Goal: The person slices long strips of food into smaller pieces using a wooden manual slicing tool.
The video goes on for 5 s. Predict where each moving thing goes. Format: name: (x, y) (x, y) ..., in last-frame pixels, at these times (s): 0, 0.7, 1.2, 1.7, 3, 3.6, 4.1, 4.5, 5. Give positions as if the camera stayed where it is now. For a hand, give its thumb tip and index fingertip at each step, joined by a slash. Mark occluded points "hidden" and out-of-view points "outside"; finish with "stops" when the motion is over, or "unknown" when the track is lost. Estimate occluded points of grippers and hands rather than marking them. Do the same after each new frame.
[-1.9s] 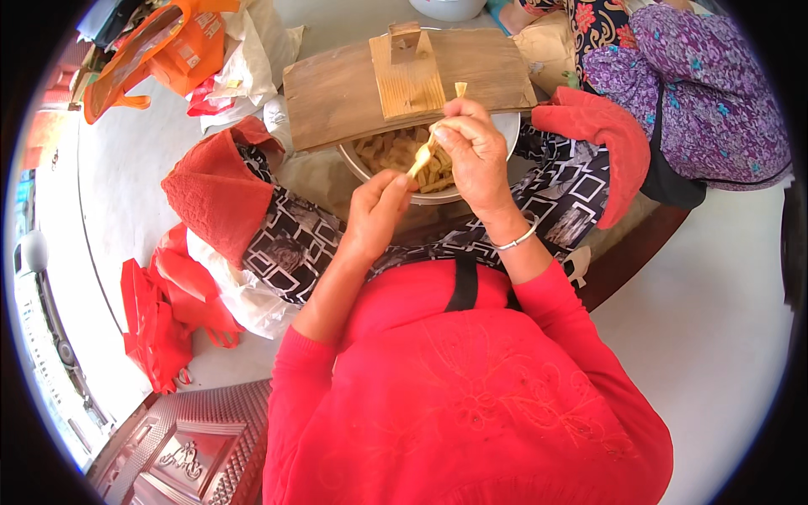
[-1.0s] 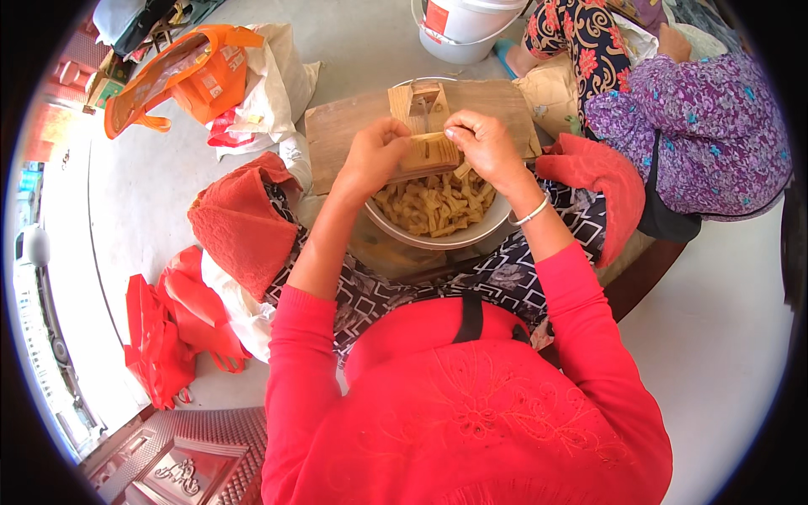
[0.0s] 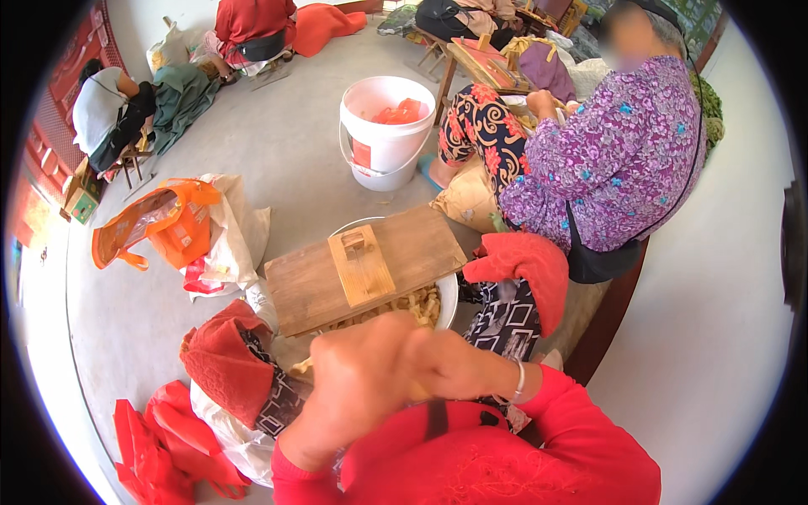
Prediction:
long yellow tofu skin strip: (300, 369) (410, 301) (400, 324) (390, 343) (389, 324) (385, 328) (373, 360) (371, 294) (356, 340)
left hand: (422, 335)/(415, 334) (415, 320)/(421, 308) (404, 340)/(408, 345) (391, 350)/(396, 356) (388, 328)/(387, 312) (378, 339)/(374, 334) (387, 329)/(386, 342) (363, 299)/(369, 301) (347, 288)/(345, 292)
right hand: (400, 377)/(405, 372) (407, 297)/(402, 277) (399, 321)/(392, 308) (390, 337)/(397, 333) (394, 334)/(393, 332) (398, 324)/(398, 321) (395, 322)/(390, 316) (393, 283)/(390, 285) (393, 279)/(394, 275)

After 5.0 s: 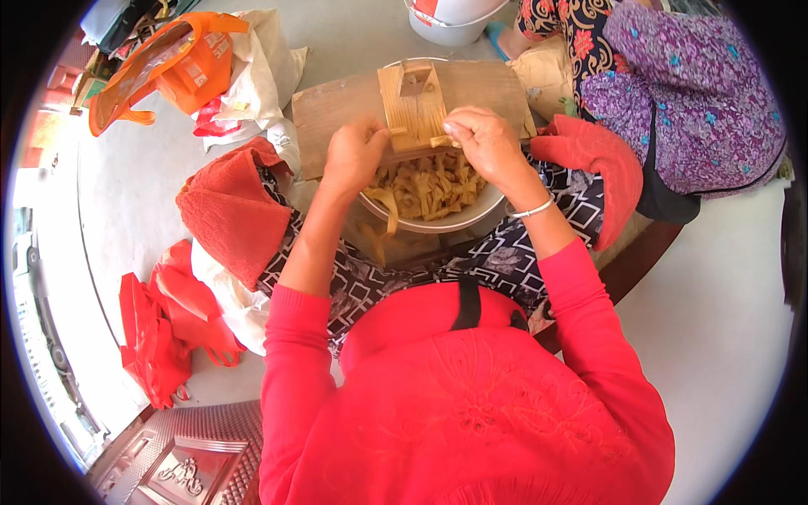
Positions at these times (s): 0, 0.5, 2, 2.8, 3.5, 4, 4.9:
long yellow tofu skin strip: (385, 196) (426, 215) (435, 204) (426, 148) (415, 156) (442, 205) (444, 192)
left hand: (383, 133)/(380, 137) (416, 164)/(409, 181) (412, 219)/(419, 233) (410, 156)/(413, 161) (408, 146)/(409, 154) (422, 162)/(436, 181) (444, 204)/(444, 171)
right hand: (446, 126)/(448, 123) (440, 210)/(442, 219) (457, 182)/(451, 182) (450, 134)/(447, 141) (421, 141)/(422, 130) (432, 206)/(412, 206) (445, 188)/(429, 191)

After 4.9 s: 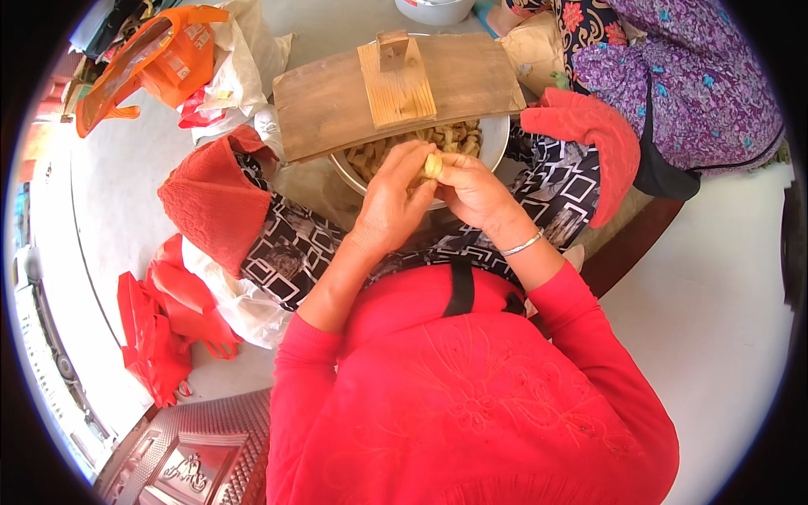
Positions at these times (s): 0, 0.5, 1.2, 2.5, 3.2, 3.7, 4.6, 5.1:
long yellow tofu skin strip: (432, 165) (423, 154) (416, 141) (415, 180) (424, 157) (430, 148) (426, 172) (376, 170)
left hand: (432, 177)/(431, 143) (401, 161)/(406, 168) (397, 143)/(396, 137) (399, 131)/(407, 148) (406, 165)/(409, 149) (425, 158)/(421, 152) (413, 185)/(407, 185) (366, 167)/(384, 177)
right hand: (432, 161)/(416, 165) (440, 142)/(435, 133) (433, 131)/(428, 130) (404, 177)/(395, 189) (421, 163)/(418, 165) (429, 161)/(423, 158) (425, 180)/(423, 177) (430, 188)/(416, 153)

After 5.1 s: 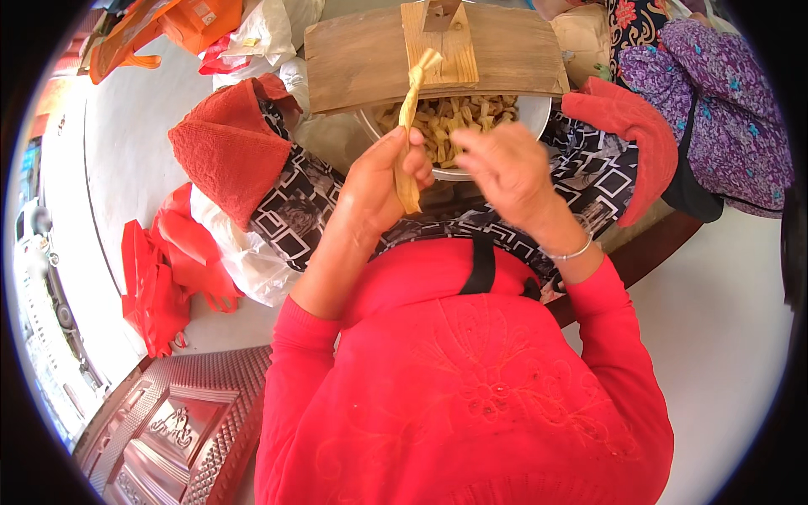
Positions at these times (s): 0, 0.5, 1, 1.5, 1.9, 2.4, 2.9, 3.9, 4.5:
long yellow tofu skin strip: (407, 133) (418, 132) (438, 144) (433, 147) (436, 139) (437, 146) (447, 157) (437, 175) (458, 157)
left hand: (396, 128)/(414, 141) (425, 147)/(430, 150) (433, 149)/(425, 143) (428, 146)/(425, 140) (426, 145)/(429, 133) (422, 150)/(420, 145) (438, 159)/(437, 164) (418, 167)/(411, 191) (452, 171)/(445, 160)
right hand: (462, 159)/(454, 120) (433, 181)/(427, 166) (456, 129)/(444, 129) (439, 149)/(431, 149) (438, 151)/(435, 143) (450, 153)/(436, 142) (442, 163)/(439, 141) (464, 180)/(464, 172) (464, 164)/(453, 153)

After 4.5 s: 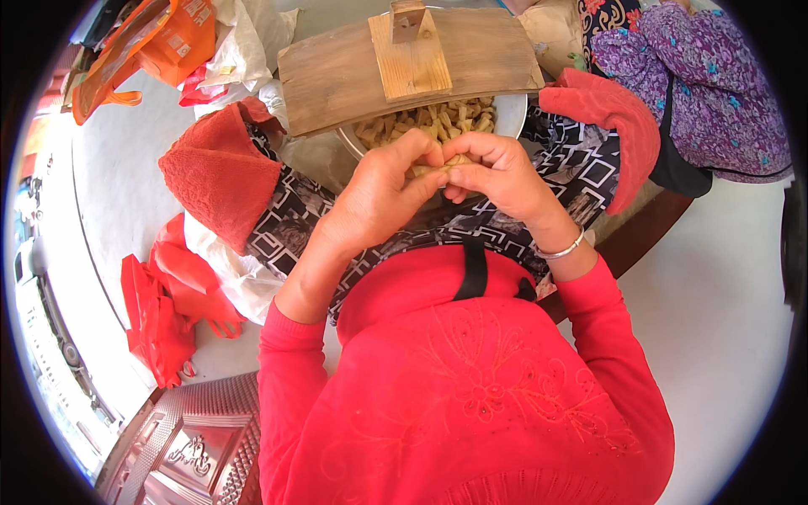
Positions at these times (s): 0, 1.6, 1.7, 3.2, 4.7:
long yellow tofu skin strip: (444, 164) (414, 59) (414, 59) hidden hidden
left hand: (440, 178)/(432, 168) (388, 60)/(397, 59) (387, 59)/(396, 58) (348, 119)/(365, 124) (183, 217)/(228, 187)
right hand: (450, 171)/(439, 160) (441, 59)/(434, 54) (439, 57)/(432, 53) (415, 215)/(420, 215) (744, 147)/(752, 140)

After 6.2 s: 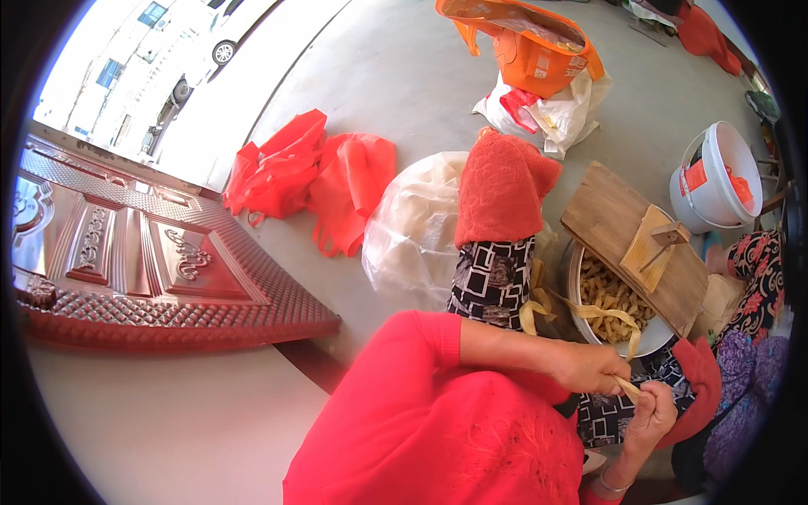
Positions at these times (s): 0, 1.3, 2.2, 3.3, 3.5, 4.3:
long yellow tofu skin strip: (624, 383) (628, 326) (615, 313) (636, 256) (629, 234) (605, 295)
left hand: (611, 399)/(614, 390) (618, 326)/(634, 314) (598, 303)/(600, 299) (626, 238)/(627, 237) (628, 236)/(630, 235) (598, 308)/(604, 309)
right hand: (642, 388)/(643, 389) (628, 321)/(614, 318) (647, 328)/(666, 311) (655, 270)/(653, 269) (657, 287)/(658, 275) (630, 310)/(643, 291)

